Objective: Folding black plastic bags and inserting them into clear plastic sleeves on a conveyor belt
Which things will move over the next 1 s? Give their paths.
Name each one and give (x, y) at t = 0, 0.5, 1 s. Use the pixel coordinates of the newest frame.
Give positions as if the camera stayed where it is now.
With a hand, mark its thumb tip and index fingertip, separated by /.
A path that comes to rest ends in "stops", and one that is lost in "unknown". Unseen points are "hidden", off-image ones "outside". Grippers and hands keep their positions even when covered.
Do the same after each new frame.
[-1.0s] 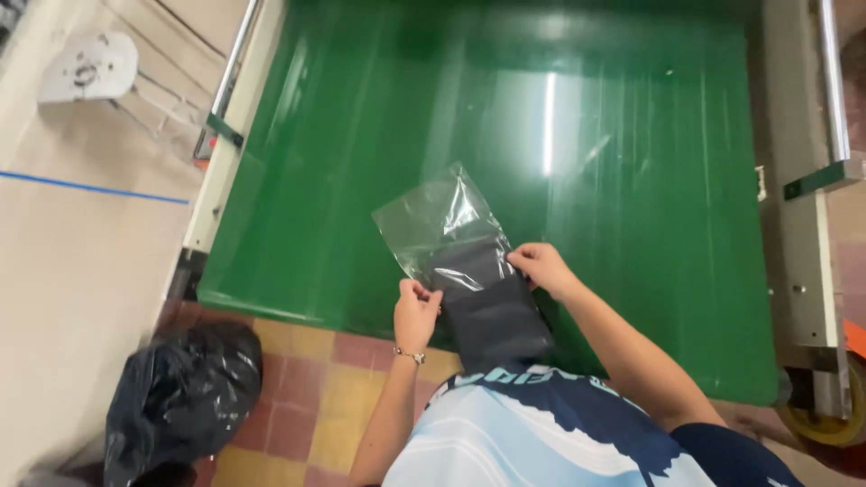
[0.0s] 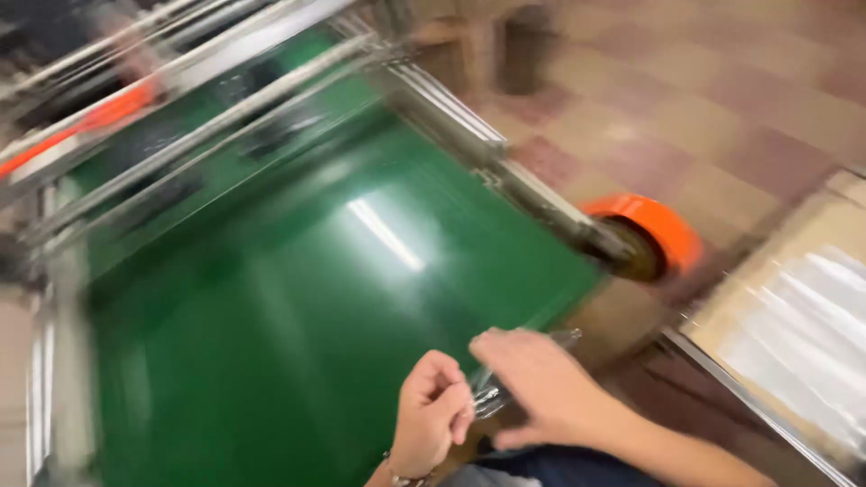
folded black bag in clear plastic sleeve: (492, 395) outside outside
right hand: (497, 450)/(475, 350) outside outside

